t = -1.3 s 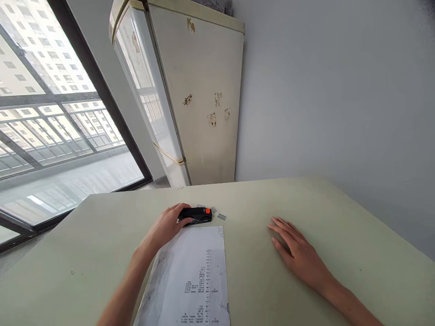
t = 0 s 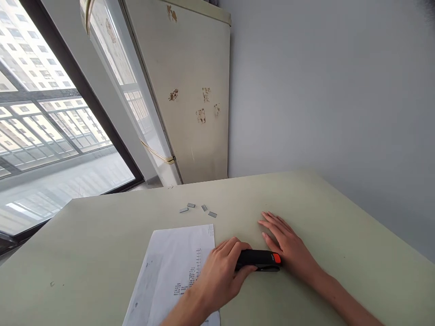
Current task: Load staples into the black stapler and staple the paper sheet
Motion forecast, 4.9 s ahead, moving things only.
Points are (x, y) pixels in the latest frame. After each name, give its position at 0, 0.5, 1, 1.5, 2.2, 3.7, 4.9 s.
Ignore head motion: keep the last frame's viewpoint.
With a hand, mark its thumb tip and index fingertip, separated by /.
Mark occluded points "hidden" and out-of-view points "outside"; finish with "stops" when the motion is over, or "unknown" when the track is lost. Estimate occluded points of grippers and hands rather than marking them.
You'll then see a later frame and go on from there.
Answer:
black stapler with orange button: (257, 260) (255, 261) (255, 263) (254, 262) (262, 258) (270, 252) (270, 253)
silver staple strip: (212, 214) (212, 214) (212, 214) (212, 214) (212, 214) (213, 214) (238, 254)
left hand: (251, 268)/(251, 255) (240, 272)/(234, 262) (240, 275)/(236, 261) (239, 275)/(236, 262) (236, 263)/(234, 263) (214, 212)/(214, 214) (238, 255)/(241, 251)
right hand: (265, 235)/(257, 224) (267, 237)/(255, 227) (269, 245)/(253, 230) (271, 245)/(257, 227) (268, 263)/(267, 258) (285, 233)/(276, 239) (283, 235)/(276, 240)

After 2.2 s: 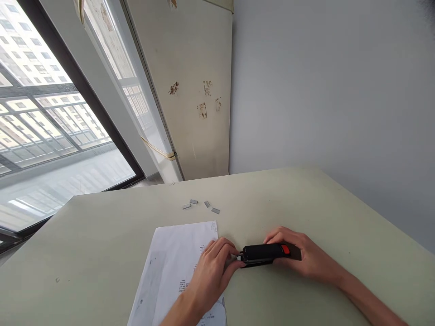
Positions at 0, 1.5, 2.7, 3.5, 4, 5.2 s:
black stapler with orange button: (266, 254) (278, 250) (276, 250) (277, 250) (278, 249) (281, 249)
silver staple strip: (216, 210) (216, 210) (243, 250) (244, 252) stops
left hand: (241, 259)/(239, 259) (217, 208)/(217, 210) (243, 252)/(246, 247) (244, 255)/(246, 252) (245, 257)/(246, 254) (238, 257)/(238, 257)
right hand: (274, 259)/(272, 254) (291, 229)/(281, 235) (289, 231)/(281, 236) (288, 231)/(280, 236) (289, 233)/(280, 237) (285, 254)/(279, 244)

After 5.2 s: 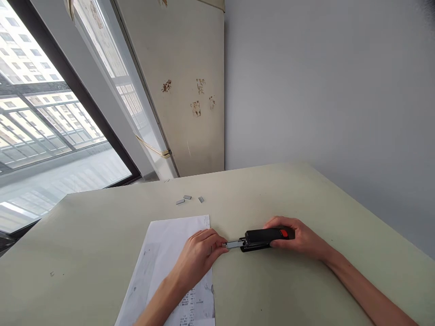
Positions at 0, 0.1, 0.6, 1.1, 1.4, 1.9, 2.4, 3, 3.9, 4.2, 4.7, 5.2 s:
black stapler with orange button: (266, 238) (266, 238) (262, 241) (259, 242) (258, 244) (258, 246) (257, 247) (257, 248) (256, 245) (260, 238) stops
left hand: (226, 247)/(227, 247) (227, 246)/(229, 246) (232, 247)/(233, 246) (236, 248)/(237, 251) (237, 253)/(238, 255) (238, 253)/(240, 260) (237, 252)/(240, 262) (236, 252)/(240, 255) (228, 251)/(228, 249) (211, 245)/(216, 245) (209, 252)/(205, 225) (207, 252)/(205, 227)
right hand: (270, 243)/(266, 234) (270, 242)/(266, 235) (265, 246)/(261, 237) (259, 246)/(256, 238) (260, 249)/(258, 241) (261, 251)/(259, 244) (261, 251)/(259, 245) (261, 254)/(257, 247) (259, 248)/(257, 242) (263, 240)/(261, 235) stops

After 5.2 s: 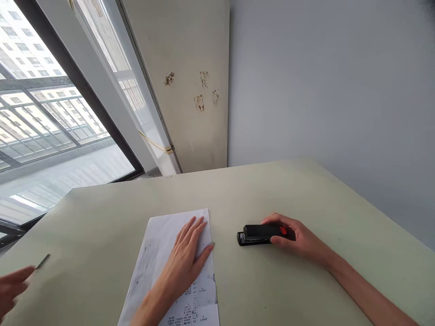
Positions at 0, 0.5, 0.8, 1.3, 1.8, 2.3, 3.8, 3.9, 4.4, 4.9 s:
printed white paper sheet: (174, 269) (174, 269) (174, 269) (174, 269) (174, 269) (174, 269) (174, 270) (177, 271) (197, 275) (208, 281)
left hand: (210, 247)/(208, 223) (210, 246)/(211, 225) (210, 246)/(213, 226) (209, 245)/(212, 226) (208, 246)/(212, 227) (204, 257)/(207, 274) (168, 225)/(149, 221) (170, 226)/(153, 223) (183, 227)/(175, 226) (187, 235)/(177, 226)
right hand: (269, 236)/(264, 230) (270, 225)/(265, 229) (270, 226)/(265, 230) (270, 226)/(265, 230) (280, 210)/(275, 221) (277, 211)/(274, 224) (276, 212)/(273, 224) (276, 212)/(273, 224) (274, 214)/(273, 227) (274, 216)/(272, 228)

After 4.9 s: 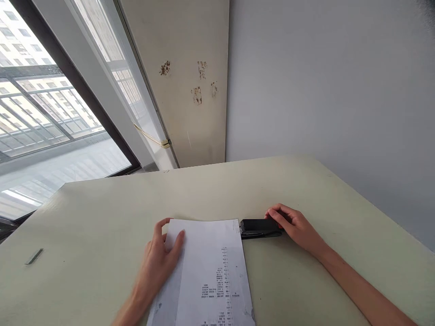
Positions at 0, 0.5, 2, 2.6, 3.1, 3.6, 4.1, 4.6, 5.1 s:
black stapler with orange button: (260, 227) (260, 228) (250, 237) (250, 239) (252, 238) (257, 233) (261, 231) (255, 236) (253, 239)
printed white paper sheet: (203, 275) (208, 279) (200, 305) stops
left hand: (183, 230)/(173, 222) (211, 257)/(211, 227) (212, 259)/(213, 235) stops
right hand: (270, 211)/(268, 222) (270, 211)/(268, 222) (224, 205)/(225, 214) (225, 205)/(228, 217) (225, 209)/(226, 216) (226, 210)/(226, 216) (226, 211)/(227, 219) (231, 208)/(231, 217) (229, 208)/(229, 219)

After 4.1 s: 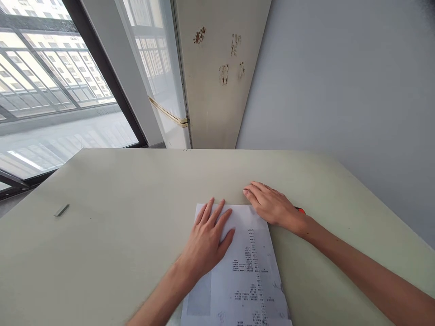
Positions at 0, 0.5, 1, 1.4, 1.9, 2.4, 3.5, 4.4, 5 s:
black stapler with orange button: (280, 213) (274, 217) (272, 218) (272, 219) (271, 219) (284, 213) (279, 213) (282, 204) (281, 204)
printed white paper sheet: (232, 264) (232, 264) (232, 264) (232, 264) (232, 264) (232, 264) (232, 264) (235, 248) (234, 248)
left hand: (233, 231)/(234, 212) (233, 231)/(235, 212) (233, 231)/(235, 211) (233, 231)/(234, 212) (234, 232)/(235, 213) (233, 232)/(234, 213) (231, 231)/(234, 212) (205, 207)/(196, 204) (209, 208)/(197, 207)
right hand: (247, 191)/(245, 199) (253, 188)/(248, 197) (251, 188)/(248, 199) (249, 189)/(246, 198) (249, 189)/(246, 197) (246, 192)/(244, 194) (281, 192)/(269, 191) (284, 207)/(280, 199) (284, 208)/(282, 197)

